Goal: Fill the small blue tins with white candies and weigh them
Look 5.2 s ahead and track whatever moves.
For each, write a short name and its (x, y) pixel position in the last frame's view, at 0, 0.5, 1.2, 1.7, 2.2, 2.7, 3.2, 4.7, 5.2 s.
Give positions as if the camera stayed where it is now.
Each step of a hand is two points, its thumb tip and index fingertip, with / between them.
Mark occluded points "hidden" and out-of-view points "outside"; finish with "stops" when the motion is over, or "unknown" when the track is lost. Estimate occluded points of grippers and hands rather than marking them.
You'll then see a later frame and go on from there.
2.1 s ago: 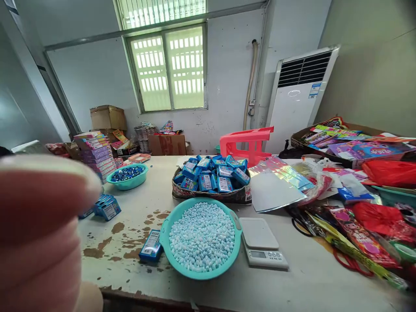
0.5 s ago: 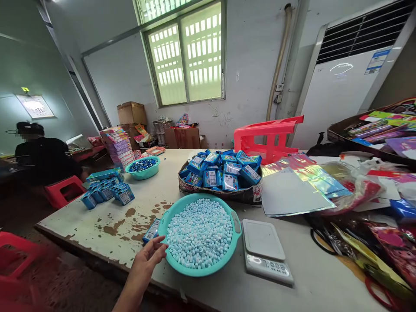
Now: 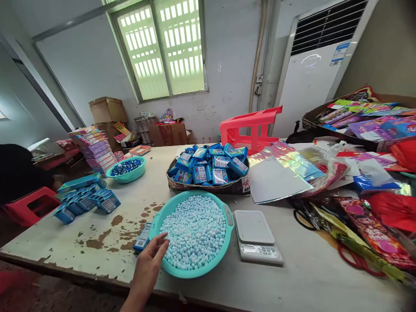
small blue candy tin: (239, 166) (239, 166) (239, 166) (239, 166) (236, 161) (220, 202) (299, 253) (199, 211) (199, 208)
left hand: (167, 240)/(167, 233) (203, 233)/(209, 224) (198, 214)/(199, 212) (197, 214)/(199, 213) (194, 216)/(197, 216) unknown

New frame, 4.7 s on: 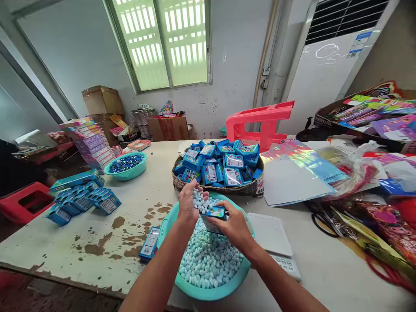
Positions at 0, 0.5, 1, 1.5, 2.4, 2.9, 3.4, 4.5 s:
small blue candy tin: (214, 218) (213, 214) (212, 212) (236, 215) (211, 217) (213, 211) (214, 208) (215, 204)
left hand: (197, 179)/(198, 184) (200, 180)/(198, 187) (200, 179)/(200, 186) (209, 207)/(206, 205) (197, 185)/(198, 190) (197, 177)/(199, 185) (205, 174)/(203, 182) (206, 176)/(205, 177)
right hand: (208, 218)/(213, 209) (206, 214)/(211, 205) (207, 214)/(211, 205) (228, 212)/(233, 203) (210, 221)/(212, 210) (209, 215)/(212, 204) (211, 211)/(213, 202) (210, 205)/(214, 198)

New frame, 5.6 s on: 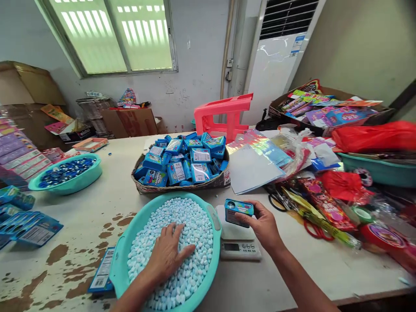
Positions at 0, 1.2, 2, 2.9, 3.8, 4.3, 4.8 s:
small blue candy tin: (239, 212) (236, 214) (236, 214) (223, 203) (141, 209) (63, 243) (61, 247)
small blue candy tin: (200, 155) (226, 172) (245, 280) (236, 279) (236, 279) (236, 279) (262, 260)
left hand: (190, 245)/(185, 227) (178, 231)/(177, 229) (183, 224)/(178, 226) (172, 208)/(181, 208) (135, 215)/(129, 203) (71, 240)/(48, 243) (175, 242)/(166, 234)
right hand: (236, 214)/(241, 204) (229, 184)/(218, 167) (244, 298)/(239, 264) (224, 208)/(224, 199) (193, 207)/(198, 185) unknown

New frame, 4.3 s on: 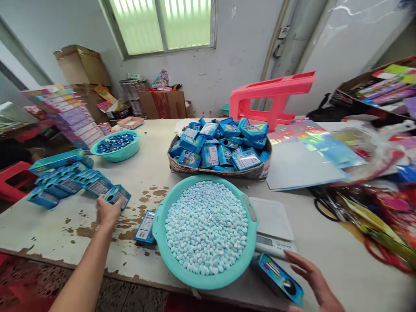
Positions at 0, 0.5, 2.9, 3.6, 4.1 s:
small blue candy tin: (278, 278) (319, 263) (315, 301) (234, 216) (221, 201)
left hand: (123, 196)/(107, 194) (209, 218)/(199, 210) (199, 193)/(199, 196) (195, 177)/(200, 182) (208, 164)/(205, 172)

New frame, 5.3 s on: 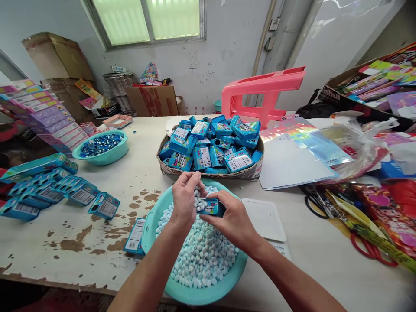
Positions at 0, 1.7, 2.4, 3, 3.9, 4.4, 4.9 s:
small blue candy tin: (211, 208) (227, 202) (207, 205) (207, 204) (220, 205) (274, 213) (275, 212)
small blue candy tin: (135, 236) (135, 236) (135, 236) (135, 236) (135, 236) (136, 235) (181, 216)
left hand: (199, 171)/(198, 178) (212, 212)/(211, 211) (191, 174)/(187, 176) (195, 170)/(192, 174) (200, 194)/(196, 191) (145, 230)/(140, 214) (188, 225)/(164, 195)
right hand: (203, 213)/(206, 199) (224, 205)/(230, 193) (202, 214)/(207, 200) (201, 212)/(207, 197) (219, 215)/(224, 198) (274, 212)/(279, 205) (249, 237)/(250, 202)

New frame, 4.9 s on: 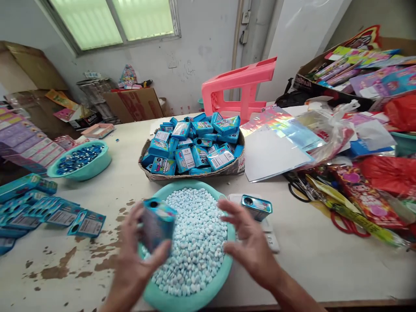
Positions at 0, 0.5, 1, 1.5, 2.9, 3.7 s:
small blue candy tin: (158, 227) (264, 224) (257, 210) (189, 223) (190, 210) (203, 201)
left hand: (164, 237)/(139, 208) (178, 220)/(176, 207) (193, 217)/(189, 220) (162, 189)/(164, 194) (172, 177)/(172, 183) (191, 203)/(190, 199)
right hand: (223, 241)/(225, 202) (265, 225)/(249, 209) (257, 205)/(257, 196) (185, 230)/(186, 216) (188, 217)/(187, 203) (203, 208)/(207, 195)

